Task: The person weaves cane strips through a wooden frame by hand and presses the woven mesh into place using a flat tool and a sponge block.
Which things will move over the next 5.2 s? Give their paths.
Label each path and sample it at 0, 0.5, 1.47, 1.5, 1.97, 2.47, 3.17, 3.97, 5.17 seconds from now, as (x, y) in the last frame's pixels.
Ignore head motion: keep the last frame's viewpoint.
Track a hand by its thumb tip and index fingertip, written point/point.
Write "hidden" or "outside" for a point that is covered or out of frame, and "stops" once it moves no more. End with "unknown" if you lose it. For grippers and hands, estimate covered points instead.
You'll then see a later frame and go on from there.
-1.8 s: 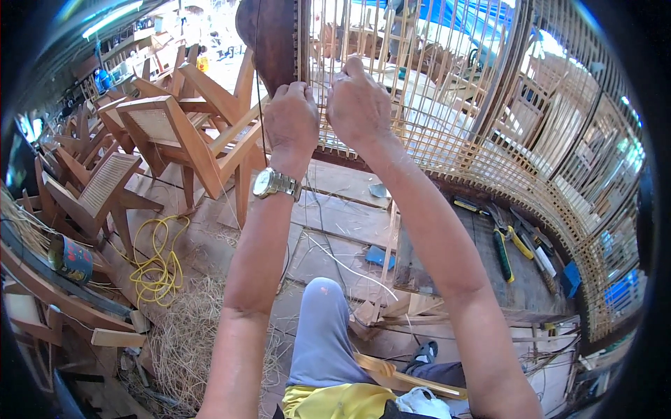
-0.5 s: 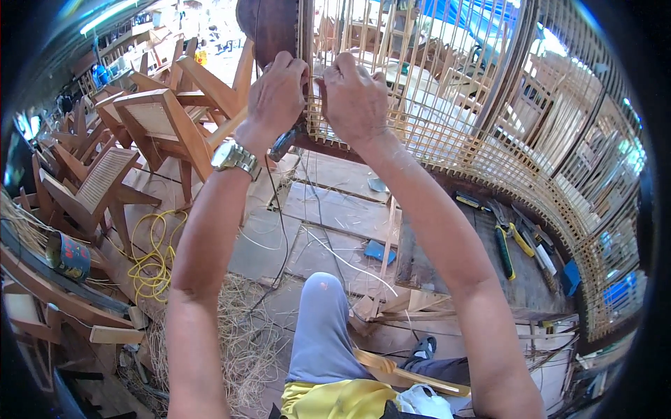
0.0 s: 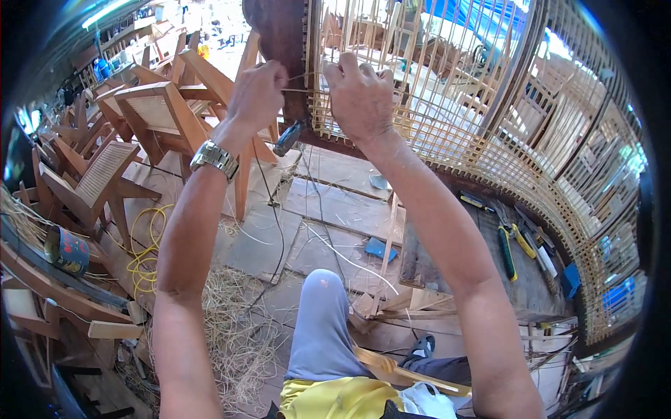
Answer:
blue sponge block: (569, 280) (569, 280) (569, 280) (569, 280) (569, 280) (562, 246) (537, 180) (574, 225) (585, 212)
left hand: (276, 81)/(278, 79) (291, 83)/(278, 73) (287, 84)/(277, 90) (286, 82)/(276, 89) (265, 72)/(251, 79) (256, 79)/(262, 70) (288, 77)/(276, 80) (269, 79)/(258, 84) (256, 77)/(247, 83)
right hand: (336, 81)/(332, 73) (410, 164)/(415, 159) (432, 219)/(435, 216) (432, 218)/(435, 216) (426, 219)/(431, 213) (561, 267)/(567, 263) (534, 197)/(540, 181) (567, 216)/(573, 217) (572, 204)/(580, 211)

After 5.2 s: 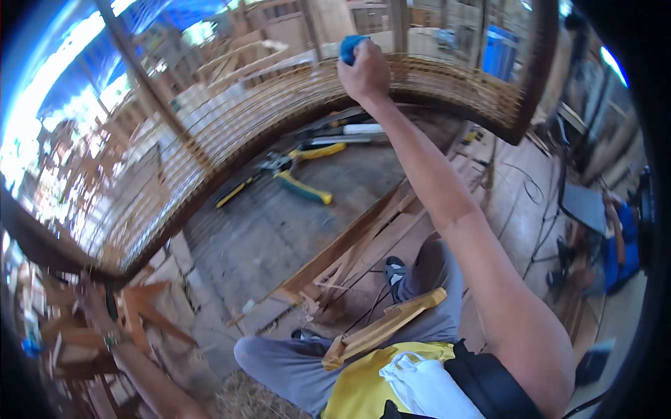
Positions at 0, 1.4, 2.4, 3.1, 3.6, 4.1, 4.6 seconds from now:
blue sponge block: (352, 48) (399, 115) stops
flat metal blade tool: (325, 120) (325, 120) (338, 87) (181, 129) (173, 142) (150, 167) (134, 211)
left hand: (83, 273)/(85, 278) (81, 299)/(86, 309) (86, 297)/(91, 305) (81, 292)/(84, 305) (84, 285)/(87, 297) stops
right hand: (337, 59)/(353, 51) (404, 92)/(407, 78) (369, 95)/(365, 92) (204, 157)/(193, 148) (199, 173)/(186, 162) (173, 196)/(159, 184) (148, 230)/(133, 216)

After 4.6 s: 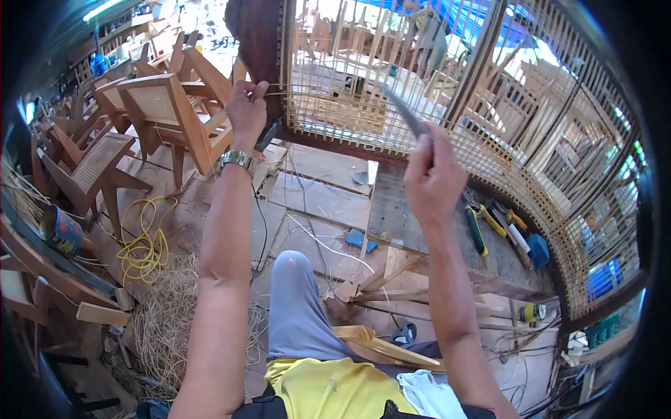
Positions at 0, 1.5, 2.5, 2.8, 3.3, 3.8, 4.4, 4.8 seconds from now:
flat metal blade tool: (405, 112) (359, 103) (361, 131) (347, 127) (331, 116) (341, 123) (478, 121) (491, 146)
thin cane strip: (275, 93) (273, 94) (272, 92) (274, 93) (276, 93) (277, 93) (261, 93) (256, 93)
left hand: (265, 84)/(253, 92) (264, 81)/(252, 89) (263, 81)/(252, 90) (264, 82)/(254, 90) (266, 81)/(255, 90) (265, 82)/(252, 90) (255, 83)/(245, 91) (246, 83)/(239, 90)
right hand: (422, 137)/(424, 119) (376, 139)/(384, 121) (372, 163)/(375, 162) (362, 158)/(365, 160) (348, 145)/(352, 149) (362, 154)/(364, 152) (487, 159)/(485, 156) (501, 173)/(502, 172)

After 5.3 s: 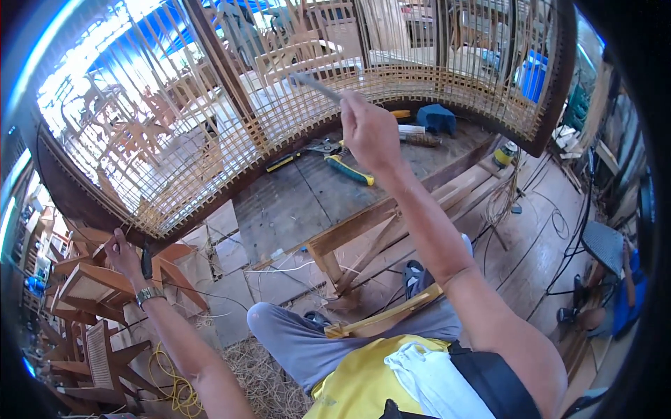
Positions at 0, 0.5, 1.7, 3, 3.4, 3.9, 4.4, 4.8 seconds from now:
flat metal blade tool: (320, 88) (341, 92) (417, 76) (488, 94) (519, 113) (437, 82) (352, 87) (289, 99)
right hand: (340, 105)/(341, 101) (365, 105)/(366, 102) (427, 99)/(427, 94) (493, 115)/(493, 112) (529, 138)/(530, 134) (457, 101)/(456, 98) (377, 98)/(375, 96) (319, 112)/(318, 110)

